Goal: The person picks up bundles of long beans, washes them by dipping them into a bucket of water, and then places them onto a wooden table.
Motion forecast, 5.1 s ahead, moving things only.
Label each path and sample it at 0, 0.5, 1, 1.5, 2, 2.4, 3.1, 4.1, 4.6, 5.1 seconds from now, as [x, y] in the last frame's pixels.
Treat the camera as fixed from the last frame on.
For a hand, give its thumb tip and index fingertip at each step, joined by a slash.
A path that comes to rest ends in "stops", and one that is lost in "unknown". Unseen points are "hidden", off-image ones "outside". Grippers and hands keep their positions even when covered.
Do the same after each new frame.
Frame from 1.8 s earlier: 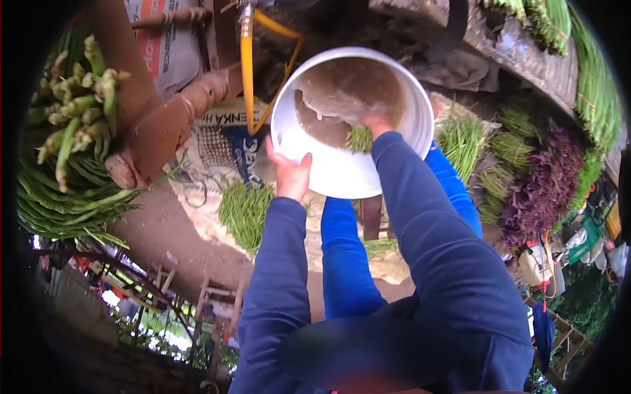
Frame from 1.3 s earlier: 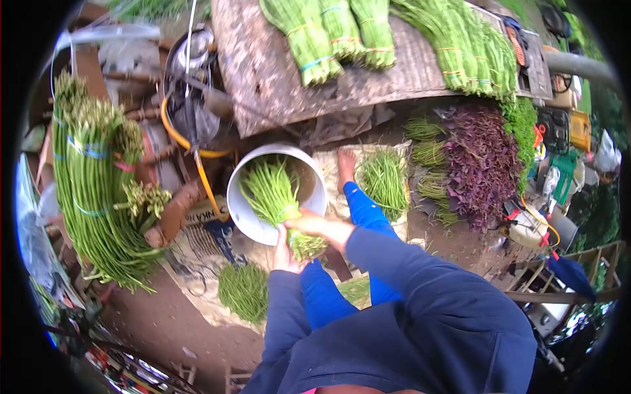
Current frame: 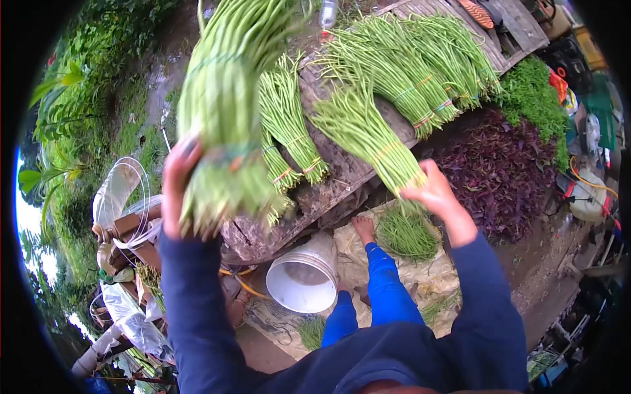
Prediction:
bundle of long beans with blue bands: [225, 113] [326, 96] stops
bundle of long beans with orange bands: [375, 138] [417, 241] [319, 331] [306, 265] [283, 293] [311, 257] [285, 295] [208, 183] [342, 52] [360, 86]
bundle of long beans with green and orange bands: [394, 84] [394, 84] [394, 84] [394, 84] [394, 84] [394, 84] [394, 84] [416, 119] [467, 220] [347, 299]
left hand: [179, 151]/[202, 125] [376, 168]/[342, 149] [299, 311]/[318, 308] [299, 321]/[303, 317] [304, 321]/[306, 315] [304, 313]/[306, 308] [274, 304]/[291, 304] [150, 233]/[222, 199] [367, 80]/[345, 75] [315, 290]/[305, 285]
right hand: [405, 192]/[420, 169] [438, 296]/[455, 271] [351, 364]/[355, 336] [304, 266]/[317, 251] [295, 305]/[299, 285] [316, 273]/[323, 253] [321, 248]/[322, 234] [445, 158]/[449, 137] [481, 270]/[488, 243] [392, 347]/[382, 313]

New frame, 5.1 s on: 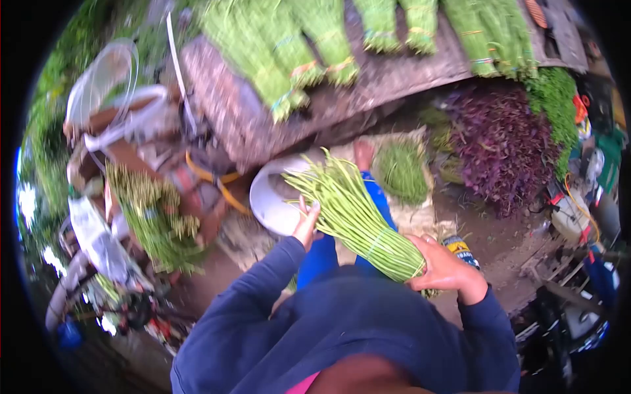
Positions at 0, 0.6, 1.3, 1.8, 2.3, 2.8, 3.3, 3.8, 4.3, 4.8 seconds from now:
bundle of long beans with orange bands: [420, 22] [420, 22] [420, 22] [420, 22] [420, 22] outside outside stops
bundle of long beans with green and orange bands: [360, 219] [304, 179] [296, 183] [297, 185] [282, 205] [280, 200] [289, 201] [276, 152] outside [444, 2]
bundle of long beans with yellow and teal bands: [473, 34] [473, 34] [473, 34] [473, 34] [473, 34] [473, 34] [465, 26] [479, 14] [567, 120] [488, 159]
left hand: [319, 203]/[302, 198] [291, 249]/[275, 244] [302, 249]/[292, 241] [297, 242]/[292, 236] [274, 220]/[285, 217] [269, 225]/[282, 220] [268, 236]/[288, 235] [219, 255]/[252, 205] unknown
right hand: [411, 282]/[404, 240] [293, 181]/[303, 172] [291, 202]/[300, 182] [287, 200]/[304, 178] [332, 149]/[339, 126] [399, 10]/outside [473, 58]/[494, 54] [496, 45]/[502, 47] [576, 175]/[574, 158] [490, 217]/[495, 202]

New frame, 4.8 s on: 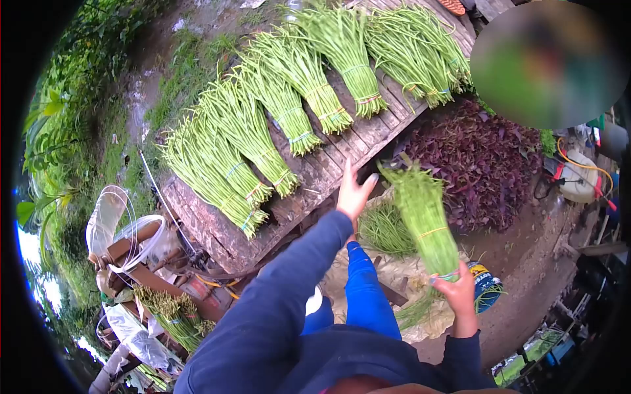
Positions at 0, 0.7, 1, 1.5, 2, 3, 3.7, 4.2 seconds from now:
bundle of long beans with yellow and teal bands: [426, 222] [284, 341] [292, 279] [294, 272] [302, 254] [277, 296] [336, 19] [373, 45]
left hand: [372, 180]/[344, 159] [320, 333]/[312, 329] [322, 337]/[308, 332] [319, 338]/[307, 333] [318, 336]/[306, 331] [306, 328]/[302, 325] [302, 289]/[295, 284] [297, 307]/[289, 303]
right hand: [435, 282]/[443, 262] [308, 360]/[308, 342] [289, 292]/[295, 269] [290, 288]/[297, 279] [300, 273]/[307, 260] [281, 317]/[282, 298] [336, 104]/[361, 24] [359, 163]/[360, 137]

